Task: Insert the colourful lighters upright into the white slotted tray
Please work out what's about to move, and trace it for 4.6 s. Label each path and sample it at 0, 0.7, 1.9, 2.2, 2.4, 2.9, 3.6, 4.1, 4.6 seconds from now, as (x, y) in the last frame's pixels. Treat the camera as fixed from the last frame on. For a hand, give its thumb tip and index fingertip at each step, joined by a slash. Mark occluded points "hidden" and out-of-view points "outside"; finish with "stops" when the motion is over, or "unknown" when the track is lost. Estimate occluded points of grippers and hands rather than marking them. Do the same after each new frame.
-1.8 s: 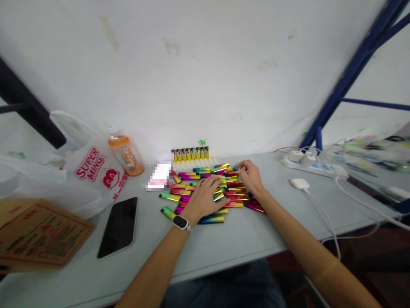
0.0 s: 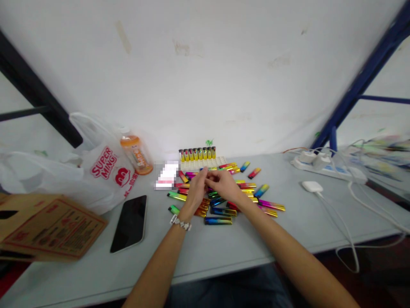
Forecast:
red-gold metallic lighter: (208, 178) (215, 177) (209, 182) (205, 184) (207, 189) (222, 161) (218, 152) stops
left hand: (207, 168)/(213, 179) (215, 178)/(210, 190) unknown
right hand: (204, 182)/(205, 185) (222, 179)/(218, 181) (213, 184)/(208, 179) (208, 189)/(201, 179) (207, 194)/(202, 188) (223, 158)/(225, 156) (218, 149)/(217, 148) (229, 155)/(226, 149) (254, 175)/(248, 173)

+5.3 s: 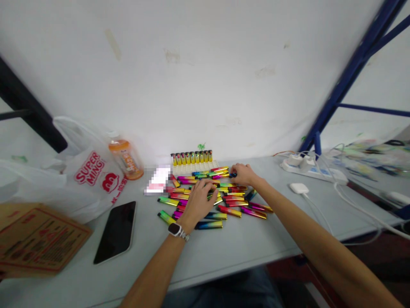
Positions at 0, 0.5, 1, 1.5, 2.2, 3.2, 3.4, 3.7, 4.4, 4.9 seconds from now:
blue-gold metallic lighter: (233, 175) (228, 168) (204, 177) (199, 181) (201, 180) (216, 160) (215, 157) (214, 156) (216, 155) (213, 156)
left hand: (216, 191)/(216, 192) (214, 188)/(214, 189) (204, 181)/(201, 178) (201, 183)/(201, 180) (203, 186)/(200, 188) (203, 182)/(201, 188) (203, 183)/(200, 188) (198, 181)/(197, 186) (192, 180)/(192, 185) (192, 180)/(191, 186)
right hand: (233, 179)/(231, 174) (227, 165)/(222, 165) (205, 164)/(203, 166) (197, 175)/(199, 185) (199, 178)/(200, 186) (214, 159)/(216, 157) (216, 155)/(217, 153) (214, 154)/(213, 153) stops

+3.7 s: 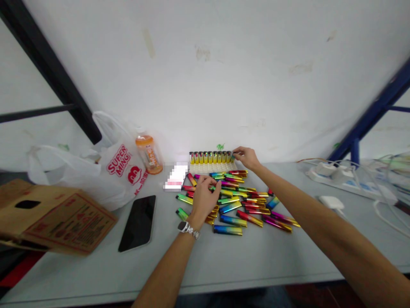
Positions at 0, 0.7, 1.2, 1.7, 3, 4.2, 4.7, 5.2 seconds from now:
blue-gold metallic lighter: hidden hidden hidden hidden (221, 168) (233, 186) (231, 187) (221, 181)
left hand: (219, 182)/(217, 187) (213, 180)/(212, 184) (212, 180)/(211, 186) (211, 180)/(210, 186) (208, 177)/(208, 183) (220, 181)/(221, 189) (221, 181)/(220, 189) (215, 189)/(214, 195)
right hand: (234, 155)/(233, 153) (235, 157)/(234, 152) (233, 154)/(231, 152) (234, 157)/(233, 151) (220, 158)/(221, 163) (236, 172)/(229, 191) (232, 178)/(228, 191) (223, 173)/(219, 175)

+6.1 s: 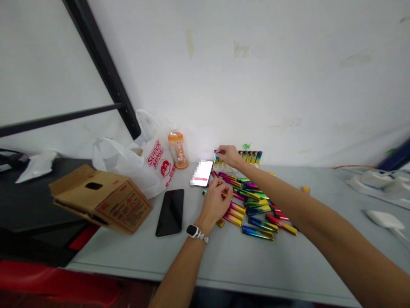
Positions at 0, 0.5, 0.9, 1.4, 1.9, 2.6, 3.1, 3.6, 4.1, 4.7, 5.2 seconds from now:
blue-gold metallic lighter: hidden hidden (251, 179) (250, 179) (265, 176) (264, 185) (267, 185) (265, 186) (244, 165) (222, 157) (222, 158)
left hand: (231, 188)/(231, 195) (230, 188)/(230, 194) (236, 187)/(235, 193) (244, 176)/(244, 181) (242, 177)/(242, 182) (246, 179)/(246, 185) (246, 179)/(246, 186) (245, 180)/(245, 186) (245, 186)/(244, 192) stops
right hand: (217, 154)/(216, 154) (219, 157)/(215, 151) (247, 183)/(243, 182) (245, 185)/(244, 181) (264, 164)/(256, 168) (260, 175)/(256, 188) (263, 175)/(258, 188) (265, 173)/(254, 186) (240, 163)/(240, 163) (221, 154)/(221, 152) (221, 154)/(220, 154)

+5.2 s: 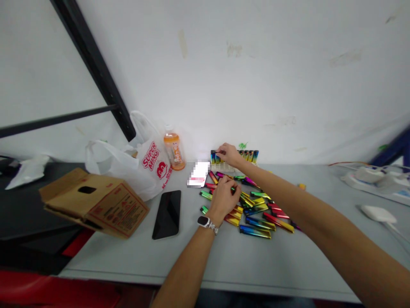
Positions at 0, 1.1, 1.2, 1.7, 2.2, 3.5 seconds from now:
blue-gold metallic lighter: hidden (247, 180) (244, 178) (253, 174) (259, 180) (254, 183)
right hand: (217, 154)/(216, 154) (248, 184)/(249, 180) (244, 181)/(245, 178) (256, 163)/(249, 166) (259, 171)/(256, 185) (254, 173)/(250, 188)

